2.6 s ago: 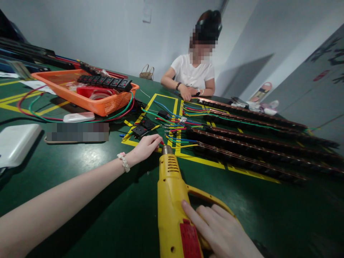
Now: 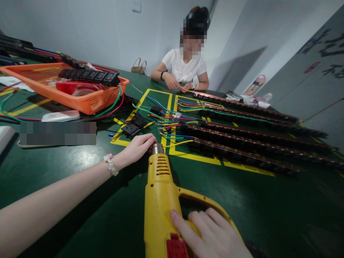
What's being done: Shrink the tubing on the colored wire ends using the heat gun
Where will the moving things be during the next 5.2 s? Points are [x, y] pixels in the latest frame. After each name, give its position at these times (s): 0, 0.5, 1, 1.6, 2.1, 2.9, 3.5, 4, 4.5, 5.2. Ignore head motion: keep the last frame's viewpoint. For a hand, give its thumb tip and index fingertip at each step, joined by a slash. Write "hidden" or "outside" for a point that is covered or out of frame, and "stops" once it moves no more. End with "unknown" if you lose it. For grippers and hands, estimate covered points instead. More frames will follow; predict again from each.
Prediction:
yellow heat gun: [163, 204] [175, 203] [175, 202] [169, 201] [165, 200] [204, 199] [217, 200] [206, 199] stops
left hand: [157, 138]/[155, 146] [156, 138]/[155, 145] [156, 138]/[155, 145] [156, 139]/[156, 145] [158, 140]/[156, 146] [157, 140]/[155, 147] [164, 141]/[162, 141] [165, 140]/[165, 135] [160, 140]/[156, 140] [164, 143]/[162, 147]
right hand: [188, 247]/[169, 209] [207, 239]/[183, 206] [202, 234]/[194, 187] [166, 161]/[171, 183] [167, 167]/[171, 182] [205, 165]/[198, 176] [205, 164]/[197, 168] [196, 160]/[194, 179] [199, 161]/[199, 181] [199, 161]/[197, 180]

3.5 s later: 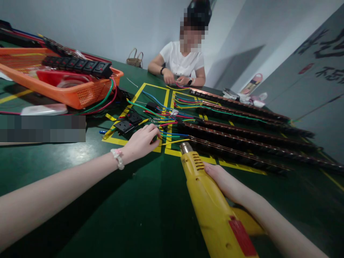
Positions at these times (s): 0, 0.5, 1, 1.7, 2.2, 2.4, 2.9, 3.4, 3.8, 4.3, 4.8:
yellow heat gun: [211, 201] [200, 199] [199, 201] [199, 199] [195, 193] [193, 189] [193, 190] [168, 193] [160, 192] [186, 187] [195, 190]
yellow, green and blue wire ends: [173, 139] [172, 137] [167, 138] [169, 140] [165, 137] [164, 136] [165, 136] [167, 134] [165, 135] [164, 138] [165, 138]
left hand: [159, 140]/[157, 139] [160, 139]/[161, 133] [155, 138]/[151, 138] [159, 142]/[157, 145] [153, 131]/[146, 142] stops
right hand: [201, 164]/[192, 168] [192, 160]/[189, 178] [195, 161]/[194, 181] [195, 161]/[192, 180] [192, 157]/[188, 175] [190, 154]/[186, 172] [191, 154]/[188, 174] [167, 155]/[174, 177] [160, 154]/[166, 176] [187, 153]/[183, 171] [197, 156]/[192, 175]

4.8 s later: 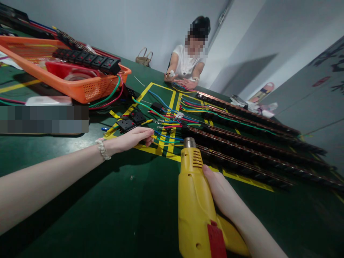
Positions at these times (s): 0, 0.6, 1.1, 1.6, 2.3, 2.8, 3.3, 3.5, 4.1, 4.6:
yellow heat gun: [196, 201] [196, 201] [196, 201] [186, 209] [169, 206] [152, 204] [187, 204] [191, 203] [192, 205] [181, 204]
left hand: [155, 132]/[150, 141] [155, 129]/[151, 140] [154, 128]/[153, 138] [153, 128]/[157, 135] [155, 128]/[151, 140] stops
right hand: [202, 164]/[194, 183] [201, 164]/[195, 183] [202, 165]/[198, 186] [192, 173]/[194, 198] [174, 165]/[177, 190] [159, 162]/[166, 189] [192, 166]/[189, 186] [198, 168]/[190, 182] [200, 193]/[201, 156] [194, 186]/[189, 152]

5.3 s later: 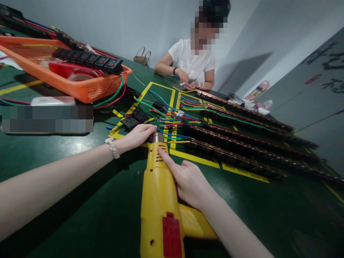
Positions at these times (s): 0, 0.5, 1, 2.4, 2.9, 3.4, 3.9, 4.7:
yellow heat gun: [160, 196] [190, 196] [192, 197] [188, 197] [184, 196] [164, 198] [157, 198] [185, 198]
left hand: [159, 126]/[153, 137] [160, 130]/[154, 137] [161, 133]/[157, 138] [160, 132]/[154, 137] [160, 133]/[156, 137] [161, 132]/[155, 138] [159, 130]/[158, 137] [159, 138]/[161, 140]
right hand: [172, 177]/[159, 149] [198, 178]/[190, 152] [199, 181]/[192, 151] [200, 180]/[191, 152] [197, 179]/[187, 151] [179, 181]/[165, 151] [173, 179]/[159, 150] [197, 180]/[187, 152]

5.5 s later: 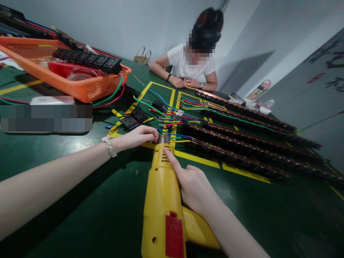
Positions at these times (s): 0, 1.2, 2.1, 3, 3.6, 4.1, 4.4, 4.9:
yellow heat gun: [163, 197] [158, 195] [185, 197] [163, 198] [181, 197] [195, 196] [194, 197] [168, 195]
left hand: [157, 138]/[156, 143] [154, 138]/[153, 143] [158, 130]/[156, 132] [160, 132]/[158, 135] [160, 132]/[153, 131] [161, 135]/[153, 135] [161, 134]/[155, 134] [157, 129]/[158, 129]
right hand: [178, 179]/[166, 149] [179, 176]/[166, 146] [200, 182]/[194, 154] [182, 181]/[176, 178] [192, 182]/[190, 179] [202, 182]/[200, 180] [204, 181]/[200, 183] [189, 179]/[184, 180]

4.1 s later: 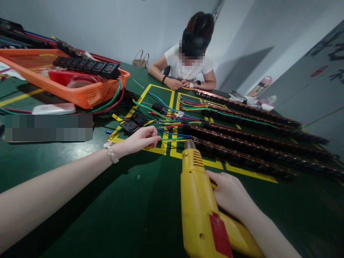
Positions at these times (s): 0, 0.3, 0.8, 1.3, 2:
yellow heat gun: [199, 200] [198, 201] [172, 199] [168, 198] [191, 203]
left hand: [162, 138]/[153, 138] [161, 137]/[156, 137] [158, 133]/[159, 132] [157, 133]/[157, 133] [156, 138]/[158, 137]
right hand: [206, 185]/[204, 183] [208, 184]/[204, 186] [192, 183]/[187, 184] [186, 183]/[184, 184] [208, 188]/[203, 191]

